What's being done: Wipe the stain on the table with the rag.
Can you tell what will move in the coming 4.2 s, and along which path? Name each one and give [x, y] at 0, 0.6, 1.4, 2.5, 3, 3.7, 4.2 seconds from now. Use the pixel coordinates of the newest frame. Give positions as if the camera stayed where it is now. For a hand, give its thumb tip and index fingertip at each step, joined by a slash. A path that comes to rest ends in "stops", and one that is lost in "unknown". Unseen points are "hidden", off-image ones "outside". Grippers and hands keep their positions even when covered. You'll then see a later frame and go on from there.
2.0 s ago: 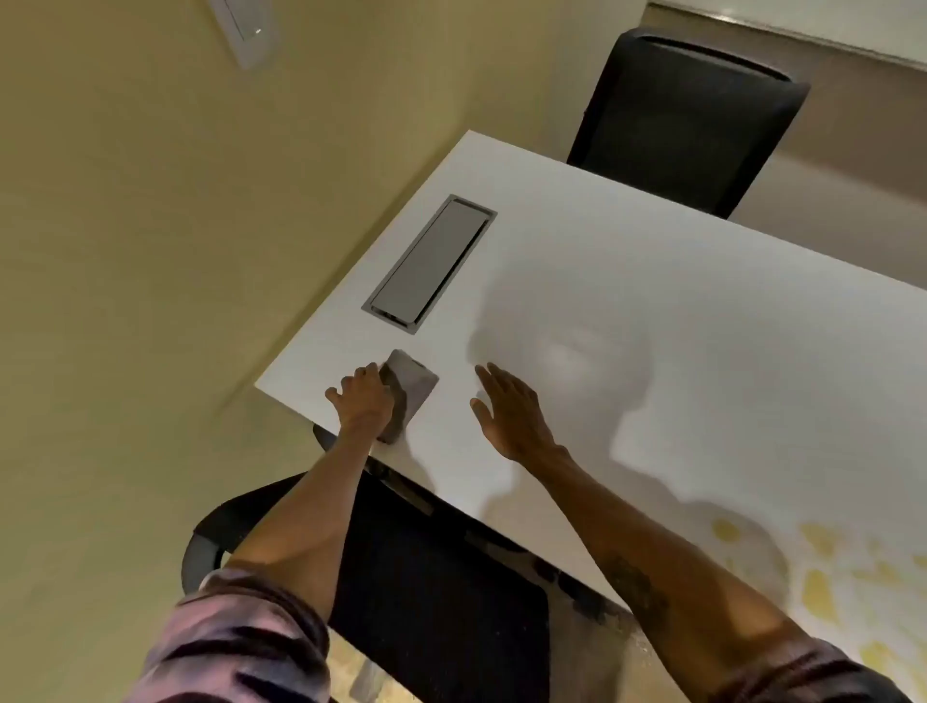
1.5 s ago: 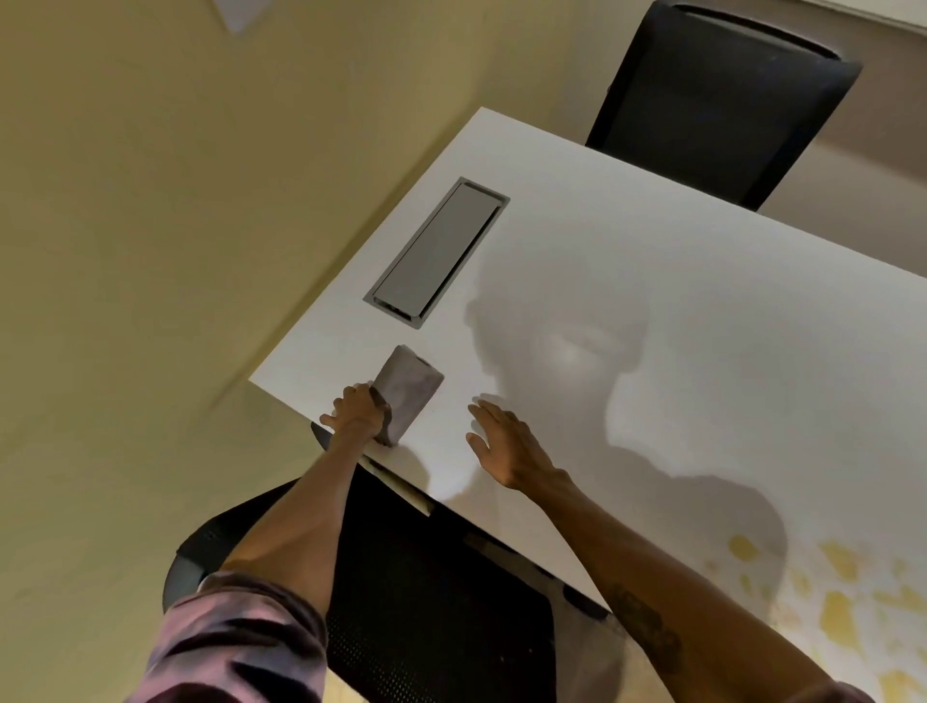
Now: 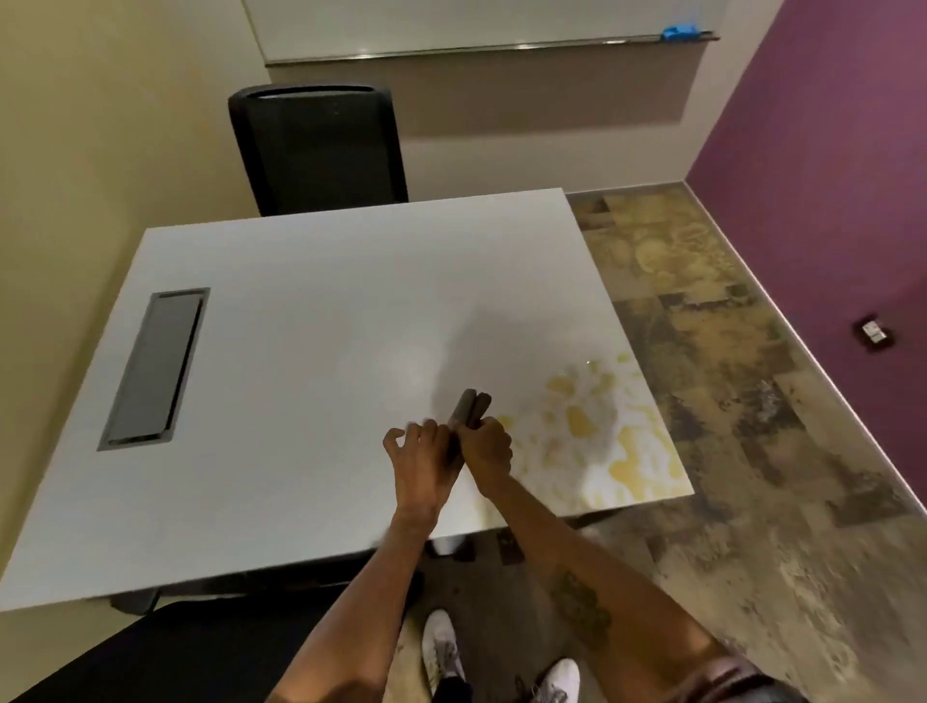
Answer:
folded gray rag: [465, 419] [678, 444] [660, 454] [664, 465] stops
left hand: [450, 456]/[442, 458] [523, 445]/[498, 426] [462, 433]/[445, 411] [463, 421]/[444, 402] stops
right hand: [452, 420]/[468, 431] [681, 443]/[685, 457] [653, 456]/[671, 451] [642, 449]/[676, 432] [643, 449]/[672, 433] [635, 444]/[678, 435] [653, 447]/[679, 436]

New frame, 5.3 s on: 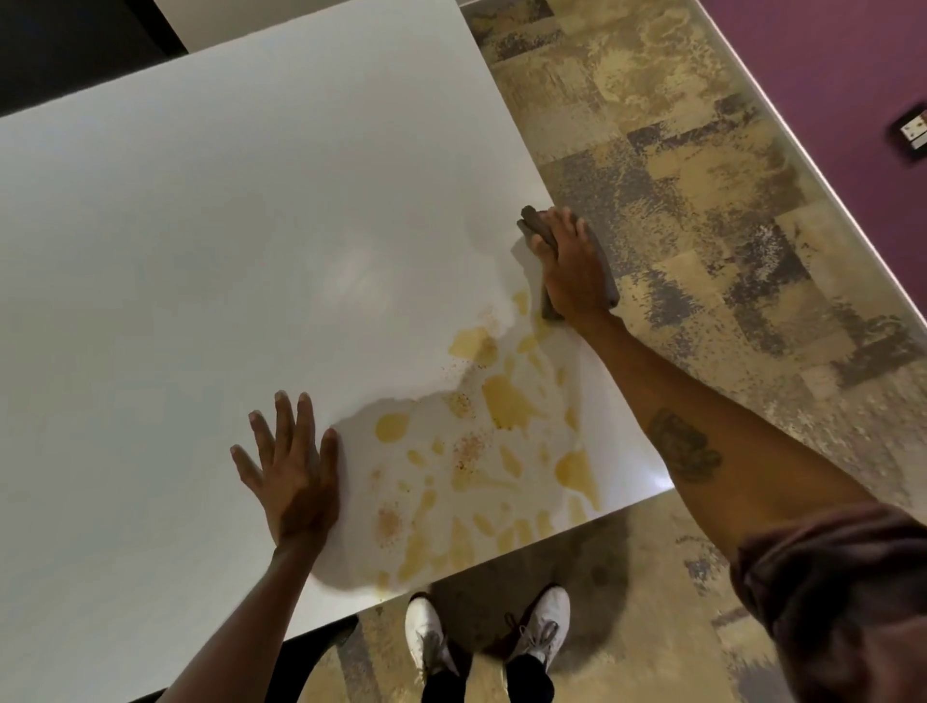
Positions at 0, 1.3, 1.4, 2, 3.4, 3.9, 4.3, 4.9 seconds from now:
folded gray rag: [566, 262] [584, 483] [574, 472] [555, 340] [496, 432] [511, 498] [497, 509] [476, 411]
left hand: [324, 432]/[298, 401] [328, 436]/[298, 402] [329, 435]/[298, 401] [330, 433]/[298, 403] [328, 442]/[303, 406] [325, 475]/[303, 429] [326, 469]/[305, 425] [323, 458]/[303, 426]
right hand: [537, 238]/[543, 218] [552, 452]/[561, 420] [549, 440]/[579, 416] [526, 310]/[549, 293] [462, 440]/[446, 413] [474, 504]/[456, 481] [471, 480]/[488, 451] [443, 380]/[465, 360]

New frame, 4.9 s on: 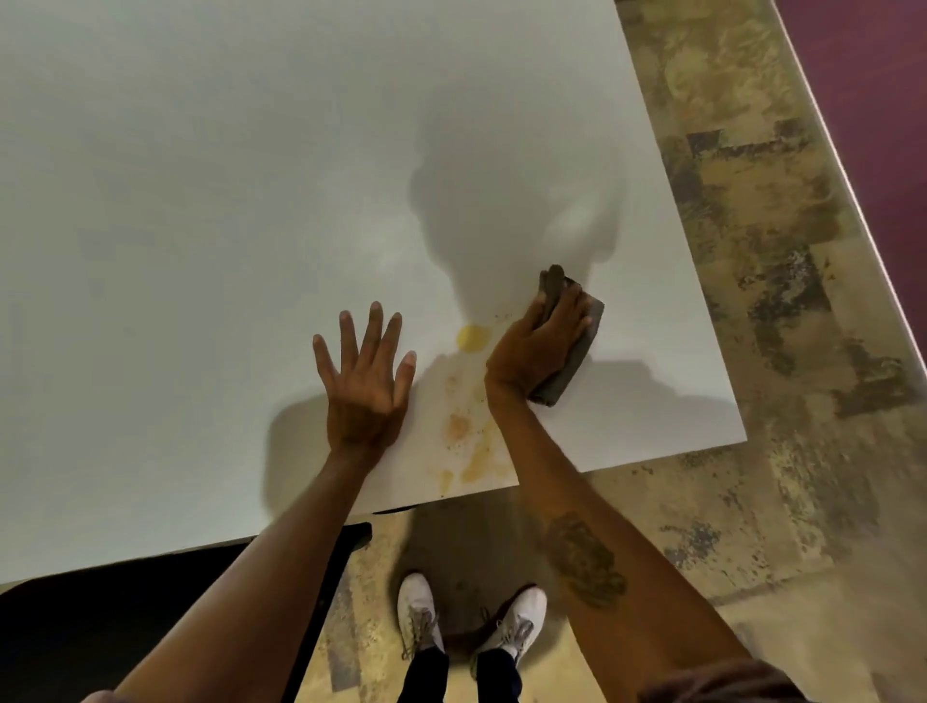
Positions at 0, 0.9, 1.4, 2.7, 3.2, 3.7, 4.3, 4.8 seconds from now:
folded gray rag: [565, 336] [510, 283] [482, 378] [462, 474] [511, 464] [609, 457] [551, 472] [437, 490]
left hand: [404, 355]/[386, 322] [389, 360]/[382, 319] [379, 361]/[372, 318] [384, 363]/[386, 329] [408, 363]/[392, 331] [406, 368]/[386, 338] [294, 403]/[264, 369] [305, 395]/[291, 363]
right hand: [542, 299]/[563, 285] [474, 269]/[468, 248] [445, 382]/[434, 354] [442, 524]/[405, 509] [497, 513]/[470, 518] [584, 493]/[563, 495] [533, 475]/[510, 432] [420, 503]/[391, 462]

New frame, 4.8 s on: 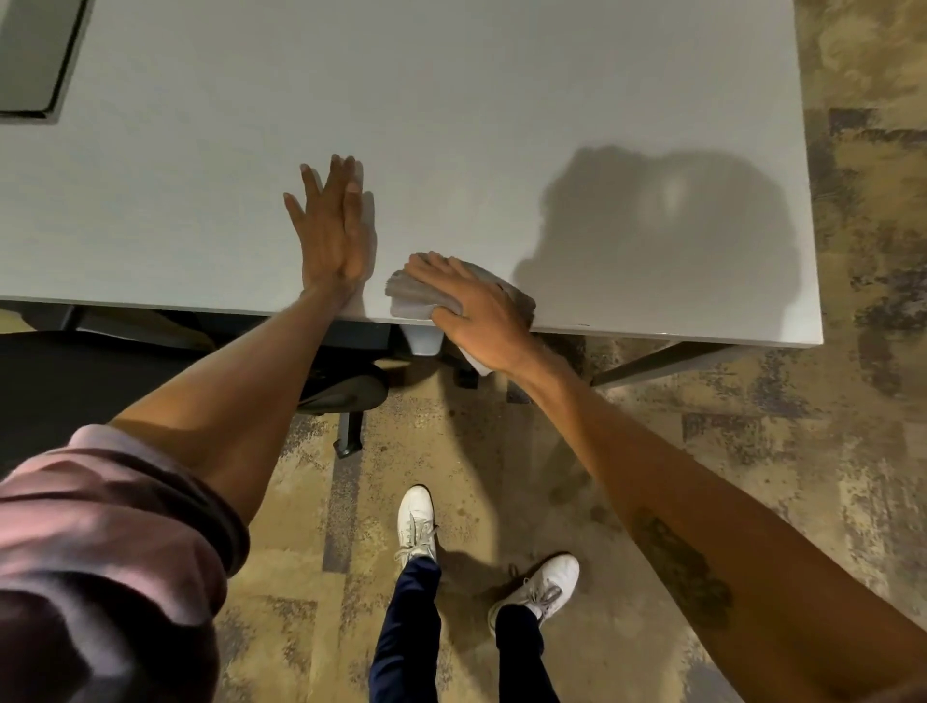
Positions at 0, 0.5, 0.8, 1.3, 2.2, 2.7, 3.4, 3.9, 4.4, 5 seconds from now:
folded gray rag: [458, 304] [445, 312] [451, 315] [505, 324] [783, 362] [839, 322] [550, 311] [450, 444] [472, 415] [463, 382]
left hand: [353, 187]/[349, 168] [357, 193]/[355, 174] [363, 194]/[352, 179] [359, 198]/[350, 179] [388, 214]/[371, 191] [388, 211]/[371, 192] [393, 207]/[379, 185] [389, 206]/[379, 188] [393, 205]/[383, 191] [393, 205]/[380, 183]
right hand: [438, 310]/[419, 262] [426, 335]/[385, 310] [430, 350]/[396, 343] [489, 359]/[454, 343] [734, 385]/[706, 367] [831, 307]/[811, 284] [555, 298]/[540, 273] [455, 438]/[433, 416] [479, 394]/[473, 380] [468, 359]/[476, 350]

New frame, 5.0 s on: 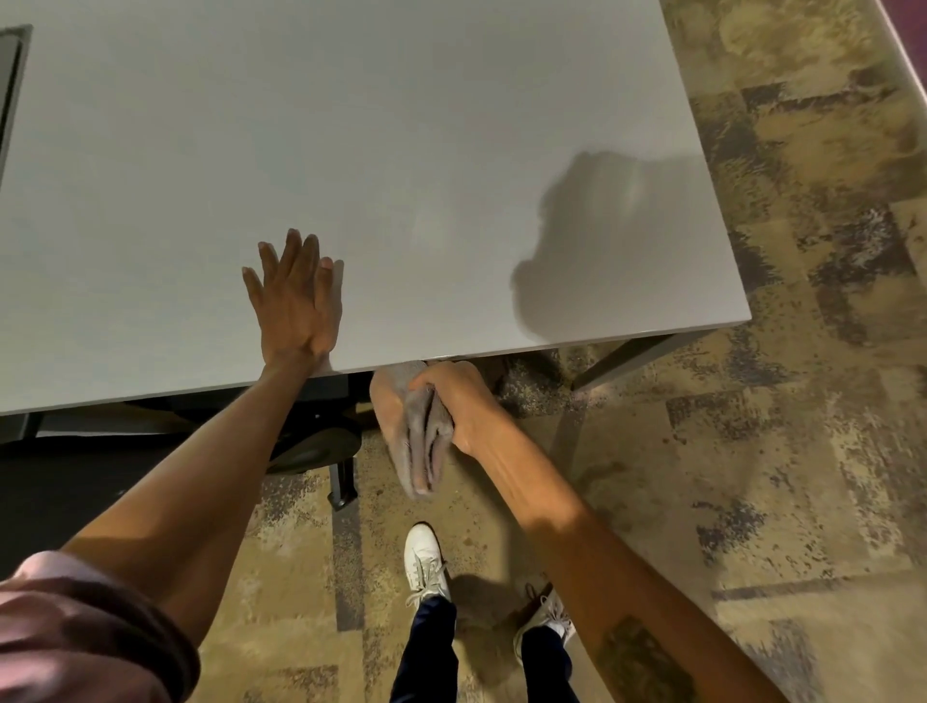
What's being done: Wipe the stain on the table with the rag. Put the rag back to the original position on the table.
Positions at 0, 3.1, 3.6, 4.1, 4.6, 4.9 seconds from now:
folded gray rag: [413, 420] [710, 96] outside [518, 56] [184, 147] outside
left hand: [319, 261]/[307, 242] [516, 198]/[490, 162] [517, 203]/[490, 165] [460, 180]/[448, 146] [98, 199]/[96, 159] outside
right hand: [415, 397]/[419, 387] [735, 89]/[717, 41] outside [526, 15]/[547, 13] [177, 108]/[199, 97] outside/[9, 189]

